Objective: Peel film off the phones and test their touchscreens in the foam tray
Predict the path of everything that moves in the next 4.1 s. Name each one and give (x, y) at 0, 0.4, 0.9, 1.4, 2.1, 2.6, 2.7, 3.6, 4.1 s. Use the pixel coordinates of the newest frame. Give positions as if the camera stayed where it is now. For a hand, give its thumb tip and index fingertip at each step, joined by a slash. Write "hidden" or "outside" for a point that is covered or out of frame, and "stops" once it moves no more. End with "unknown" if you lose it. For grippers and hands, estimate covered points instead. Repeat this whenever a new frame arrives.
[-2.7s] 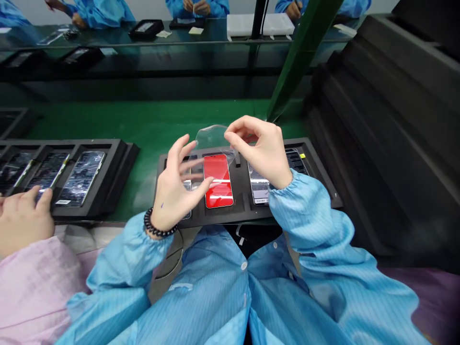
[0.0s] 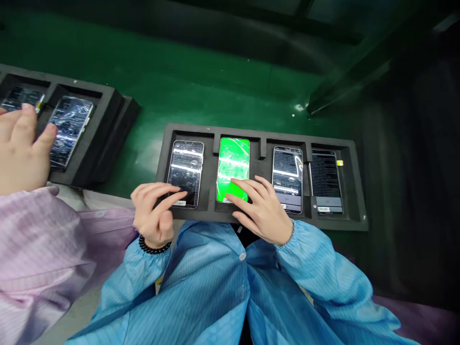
left hand: (167, 213)/(187, 194) (156, 192)/(165, 163) (151, 66)/(175, 81) (153, 71)/(177, 86) (158, 70)/(177, 90) (149, 67)/(177, 91) (147, 67)/(176, 91) (158, 72)/(177, 92) (159, 75)/(178, 92)
right hand: (234, 212)/(228, 198) (234, 203)/(225, 190) (178, 149)/(177, 143) (181, 153)/(181, 147) (201, 151)/(201, 147) (198, 163)/(200, 162) (198, 170)/(199, 169) (184, 160)/(184, 161) (172, 157)/(172, 153)

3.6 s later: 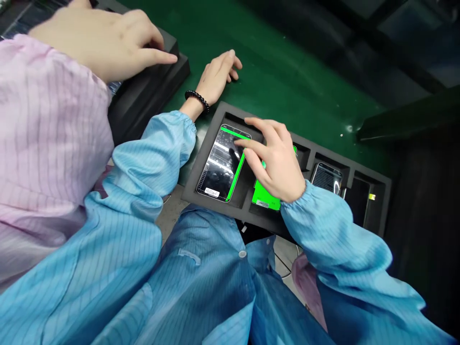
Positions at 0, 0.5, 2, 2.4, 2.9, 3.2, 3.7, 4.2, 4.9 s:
right hand: (244, 151)/(234, 149) (224, 142)/(219, 137) (238, 207)/(232, 206) (232, 198)/(224, 190) (208, 192)/(204, 183) (217, 168)/(211, 158) (266, 164)/(253, 157) (252, 149)/(248, 139) (203, 201)/(203, 188)

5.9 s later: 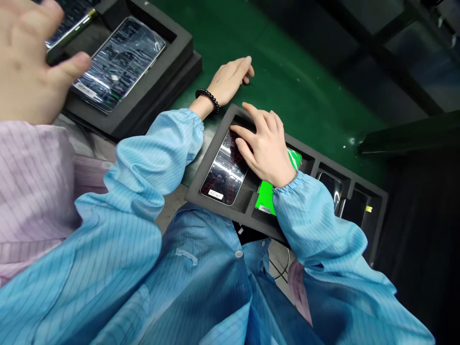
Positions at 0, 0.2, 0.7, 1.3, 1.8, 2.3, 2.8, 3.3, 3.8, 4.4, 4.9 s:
right hand: (236, 139)/(231, 130) (234, 146)/(230, 138) (233, 201)/(228, 190) (265, 163)/(254, 159) (259, 152)/(253, 146) (232, 178)/(228, 171) (205, 204)/(205, 198) (314, 177)/(292, 166) (259, 155)/(250, 144) (236, 146)/(231, 140) (231, 171)/(228, 166)

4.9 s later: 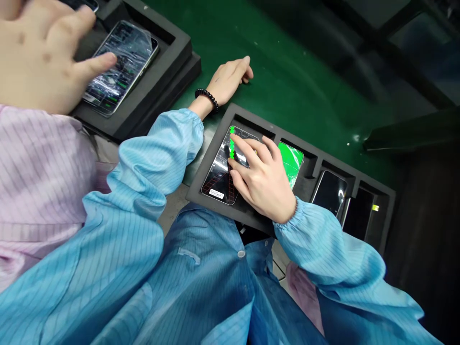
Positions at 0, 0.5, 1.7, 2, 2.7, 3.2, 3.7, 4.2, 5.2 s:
left hand: (254, 40)/(252, 82) (251, 47)/(252, 82) (257, 40)/(252, 84) (258, 41)/(252, 84) (254, 38)/(251, 83) (254, 44)/(252, 84) (254, 43)/(253, 83) (253, 42)/(252, 84) (252, 50)/(253, 83)
right hand: (231, 170)/(229, 165) (233, 193)/(228, 184) (266, 150)/(259, 143) (259, 153)/(253, 146) (223, 187)/(221, 177) (215, 189)/(211, 184) (240, 136)/(233, 130) (235, 146)/(231, 138) (232, 211)/(226, 201)

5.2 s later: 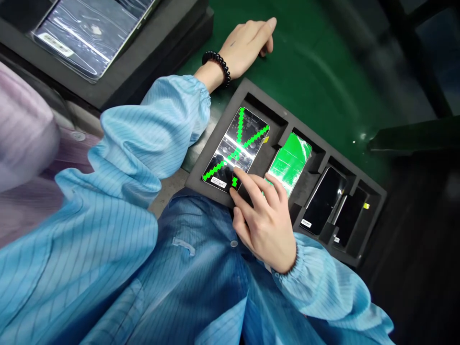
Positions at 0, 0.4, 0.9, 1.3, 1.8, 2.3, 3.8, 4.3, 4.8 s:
left hand: (281, 8)/(271, 57) (281, 8)/(272, 58) outside/(272, 57) outside/(271, 58) (280, 8)/(272, 56) (281, 14)/(272, 55) outside/(273, 57) outside/(272, 59) outside/(272, 56)
right hand: (238, 203)/(230, 192) (267, 187)/(250, 178) (250, 126)/(244, 113) (245, 131)/(238, 120) (240, 158)/(237, 149) (238, 190)/(233, 177) (269, 148)/(259, 138) (264, 192)/(253, 174) (215, 203)/(212, 178)

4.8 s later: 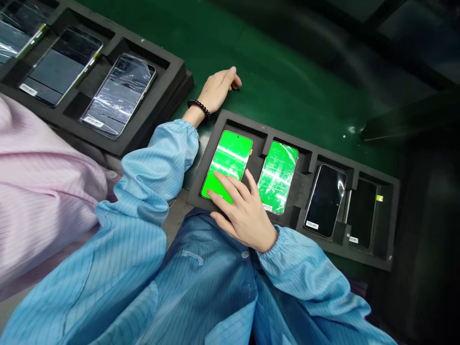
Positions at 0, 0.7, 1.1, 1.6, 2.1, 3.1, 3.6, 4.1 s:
clear protective film: (277, 177) (277, 177) (277, 177) (277, 177) (277, 177) (277, 177) (285, 181) (293, 188)
smartphone with colour test screen: (277, 177) (277, 177) (277, 177) (277, 177) (277, 177) (277, 180) (285, 181) (292, 187)
left hand: (238, 53)/(241, 89) (235, 51)/(241, 88) (226, 75)/(234, 83) (201, 218)/(209, 190) (204, 224)/(212, 189) (285, 194)/(275, 164) (285, 166)/(277, 154) (309, 189)/(303, 172)
right hand: (211, 213)/(206, 192) (212, 212)/(206, 191) (285, 220)/(282, 198) (269, 221)/(266, 198) (267, 221)/(268, 197) (306, 158)/(294, 150) (363, 188)/(351, 167) (419, 273)/(405, 259)

